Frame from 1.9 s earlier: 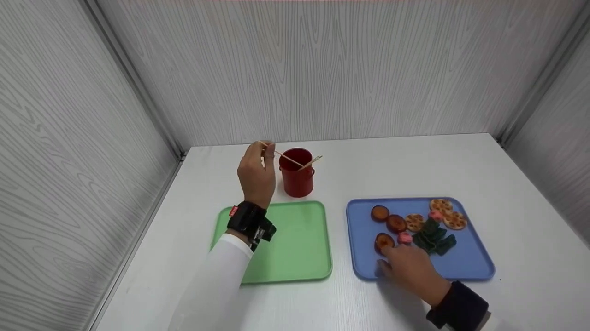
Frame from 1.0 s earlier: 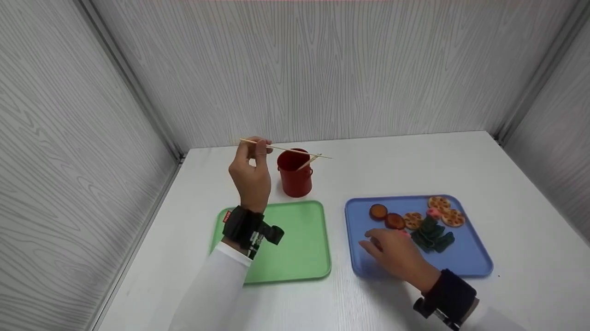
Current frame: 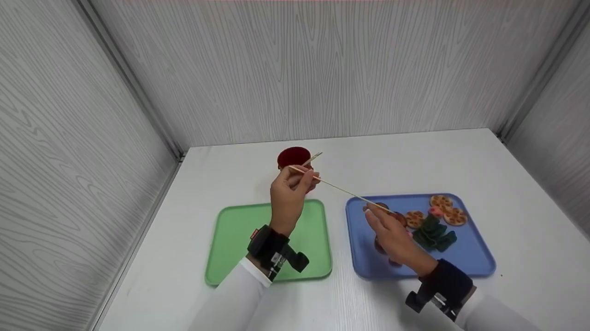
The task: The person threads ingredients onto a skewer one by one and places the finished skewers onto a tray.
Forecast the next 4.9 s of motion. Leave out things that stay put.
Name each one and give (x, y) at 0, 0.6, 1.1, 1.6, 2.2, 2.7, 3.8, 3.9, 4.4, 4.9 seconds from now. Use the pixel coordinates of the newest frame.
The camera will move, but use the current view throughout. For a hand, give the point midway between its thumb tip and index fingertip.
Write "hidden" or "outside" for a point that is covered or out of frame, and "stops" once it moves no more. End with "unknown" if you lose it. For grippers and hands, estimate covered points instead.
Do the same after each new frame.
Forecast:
bamboo skewer: (343, 190) (366, 199) (383, 204) (380, 210) (376, 222) (375, 221) (365, 212) (364, 211) stops
left hand: (307, 169) (326, 199) (346, 230) (360, 245) (369, 251) (368, 249) (358, 241) stops
right hand: (362, 204) (380, 189) (383, 190) (377, 193) (370, 198) (374, 196) (380, 233) (380, 235) (374, 235) (369, 237)

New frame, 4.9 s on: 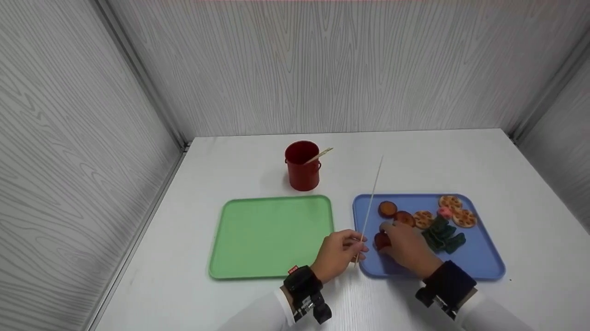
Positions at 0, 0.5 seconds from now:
brown mushroom cap: (383, 241) (386, 222)
right hand: (377, 236) (376, 216)

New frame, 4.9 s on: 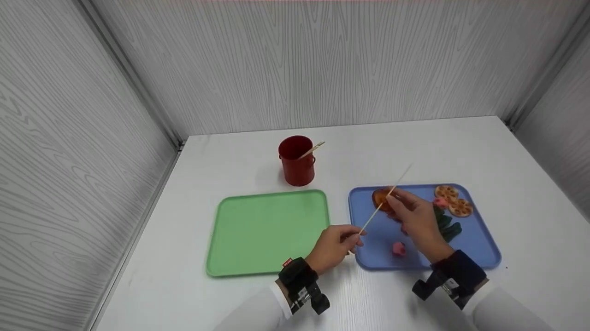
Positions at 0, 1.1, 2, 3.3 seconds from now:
brown mushroom cap: (384, 200) (365, 221) (362, 225) (360, 224)
right hand: (385, 189) (364, 210) (360, 214) (398, 190)

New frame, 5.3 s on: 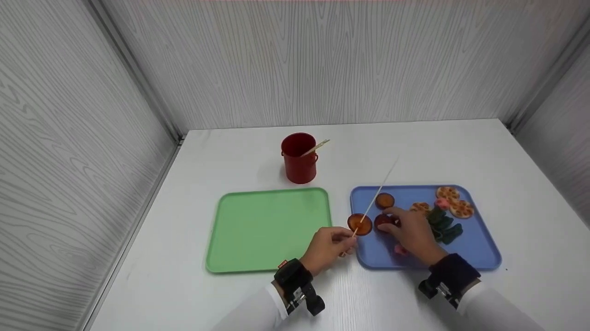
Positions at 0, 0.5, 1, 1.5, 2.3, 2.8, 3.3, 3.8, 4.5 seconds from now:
bamboo skewer: (371, 205) (372, 206) (379, 209) (391, 215) (389, 215) (387, 216) (388, 215) (390, 226) (389, 217)
brown mushroom cap: (360, 224) (360, 225) (364, 230) (370, 238) stops
brown mushroom cap: (385, 223) (383, 212) (396, 195) (418, 178) (428, 175) stops
left hand: (352, 235) (352, 237) (355, 240) (358, 246) stops
right hand: (377, 214) (379, 202) (398, 185) (423, 171) (432, 167) stops

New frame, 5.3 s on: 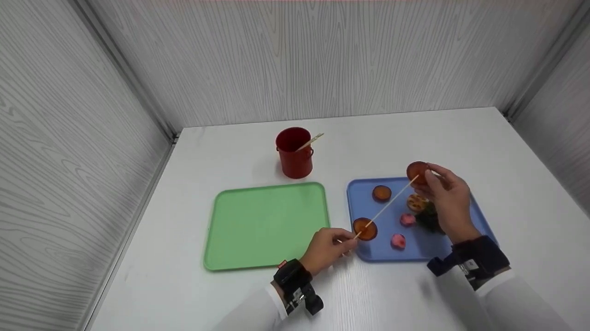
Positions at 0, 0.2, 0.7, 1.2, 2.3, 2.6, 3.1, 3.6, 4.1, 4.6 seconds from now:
bamboo skewer: (384, 209) (384, 207) (381, 205) (376, 204) (371, 204) (365, 203) (361, 202) stops
brown mushroom cap: (365, 229) (365, 228) (364, 225) (362, 223) (357, 223) (353, 222) (349, 221) stops
brown mushroom cap: (419, 174) (413, 175) (401, 179) (383, 193) (369, 204) (365, 203) (360, 202) stops
left hand: (354, 238) (354, 237) (354, 235) (353, 234) (348, 234) (345, 233) (342, 232) stops
right hand: (422, 165) (416, 166) (405, 170) (386, 183) (371, 194) (372, 190) (379, 180) (378, 182) (374, 188) (377, 192)

